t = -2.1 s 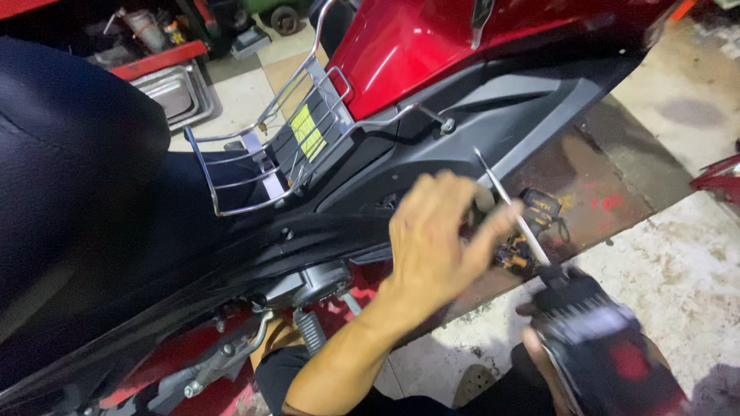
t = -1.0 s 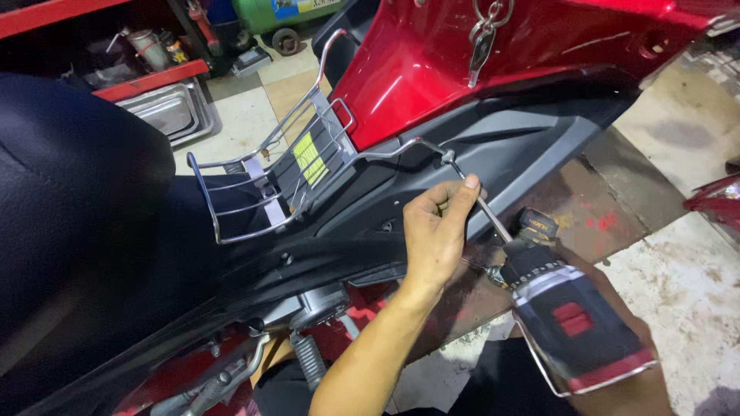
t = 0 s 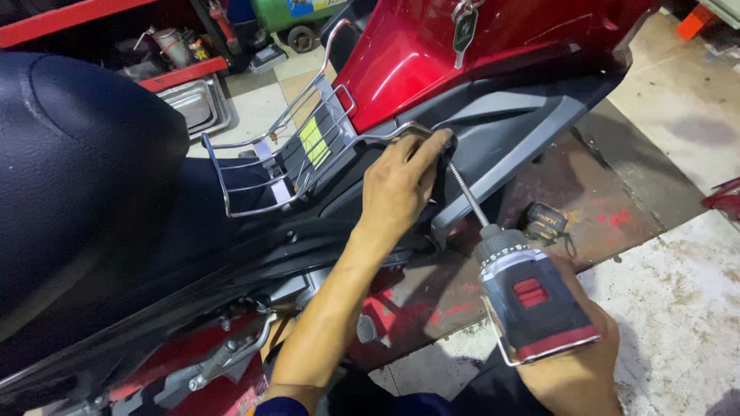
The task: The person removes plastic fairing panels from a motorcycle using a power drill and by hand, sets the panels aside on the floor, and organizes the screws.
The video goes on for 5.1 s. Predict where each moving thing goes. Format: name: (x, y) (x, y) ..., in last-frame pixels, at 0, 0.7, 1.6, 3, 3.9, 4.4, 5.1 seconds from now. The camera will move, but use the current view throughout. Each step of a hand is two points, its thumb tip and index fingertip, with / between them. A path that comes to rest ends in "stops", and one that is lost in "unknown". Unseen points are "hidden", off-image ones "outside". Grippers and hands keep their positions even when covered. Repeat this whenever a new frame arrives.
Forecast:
red and grey cordless drill: (527, 289) (567, 340) (588, 327) outside outside outside outside
left hand: (436, 162)/(442, 135) (446, 155)/(445, 141) (435, 168)/(440, 151) outside/(461, 24) outside outside outside
right hand: (495, 313)/(519, 263) (498, 335)/(516, 296) (504, 319)/(517, 291) outside/(736, 413) unknown

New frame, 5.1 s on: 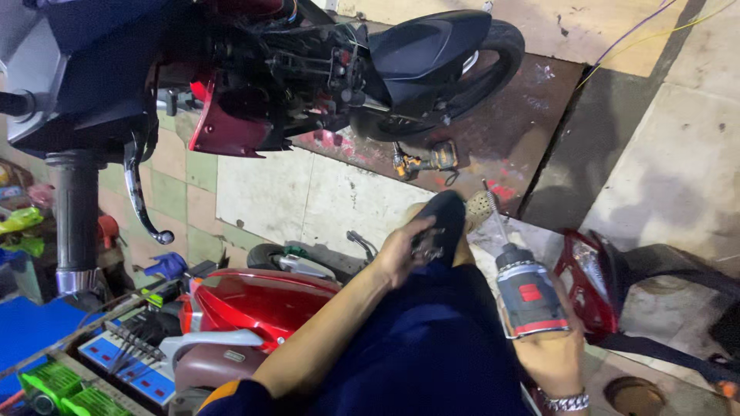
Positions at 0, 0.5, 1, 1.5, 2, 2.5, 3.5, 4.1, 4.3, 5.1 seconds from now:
red and grey cordless drill: (527, 294) (663, 60) outside outside outside outside outside outside outside outside
handful of small screws: (428, 246) (486, 81) outside (420, 38) (410, 37) (410, 37) (410, 37) (410, 37) (410, 37) hidden
motorcycle handlebar with red speedometer cowl: (64, 58) (64, 58) (64, 58) (64, 58) (64, 58) (64, 58) (64, 58) (18, 21) (59, 48) (59, 48)
left hand: (429, 222)/(428, 237) (482, 80)/(482, 96) outside (431, 54)/(439, 48) (440, 64)/(441, 61) outside outside outside outside (264, 18)/(281, 28)
right hand: (502, 311)/(529, 276) (629, 88)/(659, 50) outside outside outside outside outside outside outside outside

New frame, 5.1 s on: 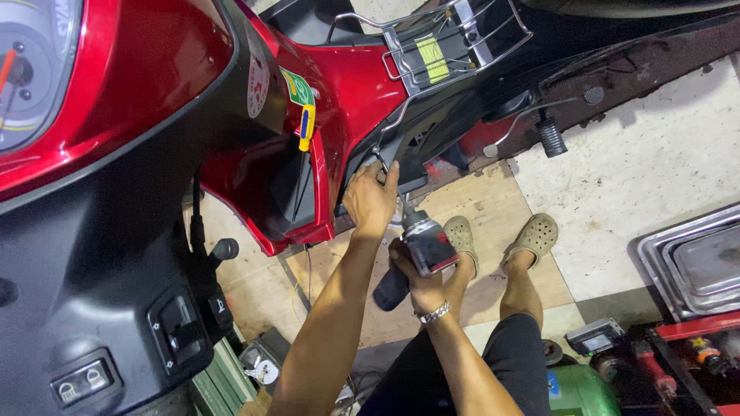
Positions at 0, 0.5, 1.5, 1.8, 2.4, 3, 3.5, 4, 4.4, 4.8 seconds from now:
red and grey cordless drill: (424, 245) (424, 256) (466, 259) (520, 310) (547, 316) (621, 237) outside outside outside outside
left hand: (395, 164)/(382, 166) (388, 165)/(379, 172) (393, 163)/(385, 171) (398, 220)/(400, 223) (403, 232)/(405, 232) (511, 257)/(518, 256) (479, 185)/(485, 179) (531, 172)/(524, 167) (447, 264)/(442, 259) (345, 383)/(344, 374)
right hand: (390, 254)/(395, 246) (394, 258)/(393, 255) (435, 278)/(438, 253) (491, 324)/(492, 307) (513, 324)/(514, 311) (689, 305)/(731, 218) outside unknown

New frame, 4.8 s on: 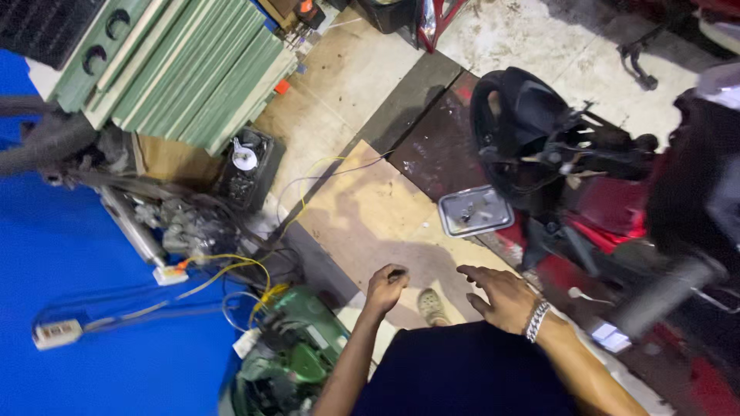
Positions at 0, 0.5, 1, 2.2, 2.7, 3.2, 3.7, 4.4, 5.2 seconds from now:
orange and black impact driver: hidden hidden (576, 18) outside (411, 230) (571, 361) (734, 391) outside outside
left hand: (408, 277)/(407, 272) (431, 160)/(434, 160) (475, 60)/(473, 62) (491, 4)/outside (391, 169)/(417, 184) (531, 303)/(555, 310) (621, 333)/(626, 319) (723, 282)/(713, 292) (671, 278)/(668, 272)
right hand: (476, 298)/(464, 266) (451, 155)/(460, 134) (495, 54)/(517, 51) outside/(537, 4) (402, 189)/(420, 206) (558, 346)/(586, 368) (728, 400)/(733, 402) (733, 340)/(738, 337) outside

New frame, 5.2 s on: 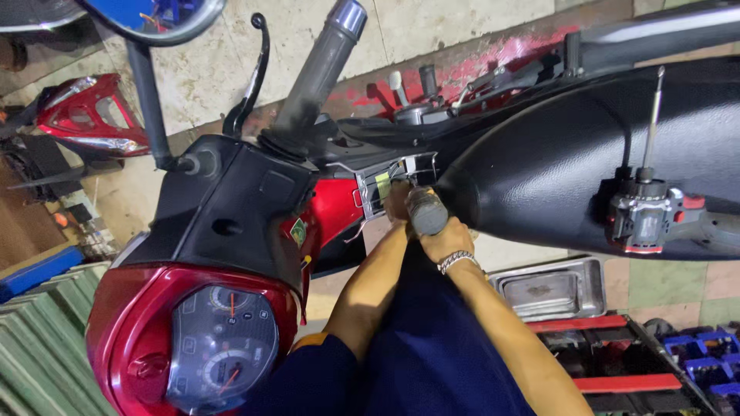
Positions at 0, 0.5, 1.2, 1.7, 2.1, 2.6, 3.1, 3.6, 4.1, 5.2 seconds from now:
red and grey cordless drill: (643, 216) (643, 216) (643, 216) (643, 216) (643, 216) hidden hidden hidden hidden (658, 223)
orange and black impact driver: (425, 210) (423, 213) (455, 235) (491, 278) (533, 300) (505, 286) (467, 283) (460, 287) (449, 290) (437, 276)
chrome wire luggage rack: (395, 180) (395, 180) (395, 180) (398, 187) (414, 244) (405, 292) (374, 327) stops
left hand: (415, 190)/(413, 183) (416, 184)/(409, 184) (419, 184)/(406, 186) (395, 199)/(399, 208) (407, 261)/(407, 259) (400, 297)/(403, 302) (363, 264)/(364, 265) (349, 252)/(352, 249) (452, 290)/(439, 285) (424, 286)/(421, 283)
right hand: (417, 231)/(441, 229) (428, 237)/(443, 227) (449, 260)/(462, 249) (486, 300)/(489, 294) (526, 324)/(525, 305) (509, 306)/(514, 293) (471, 296)/(469, 287) (466, 301)/(463, 290) (470, 301)/(456, 273) (612, 295)/(631, 275)

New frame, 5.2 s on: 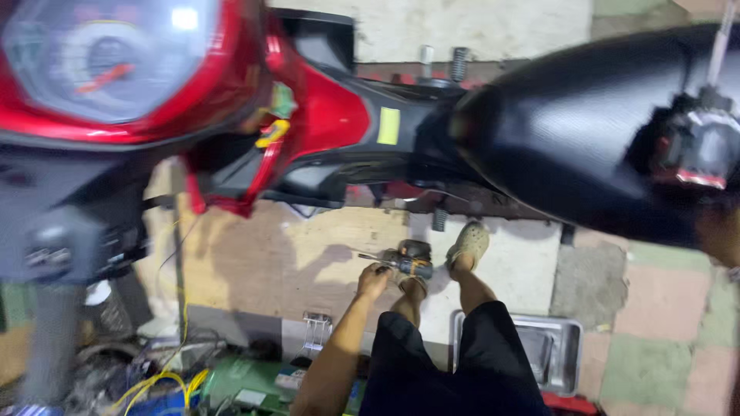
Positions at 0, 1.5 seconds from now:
red and grey cordless drill: (697, 144) (405, 151)
left hand: (390, 269)/(387, 266) (310, 121)/(313, 117)
right hand: (636, 213)/(671, 172) (381, 174)/(380, 172)

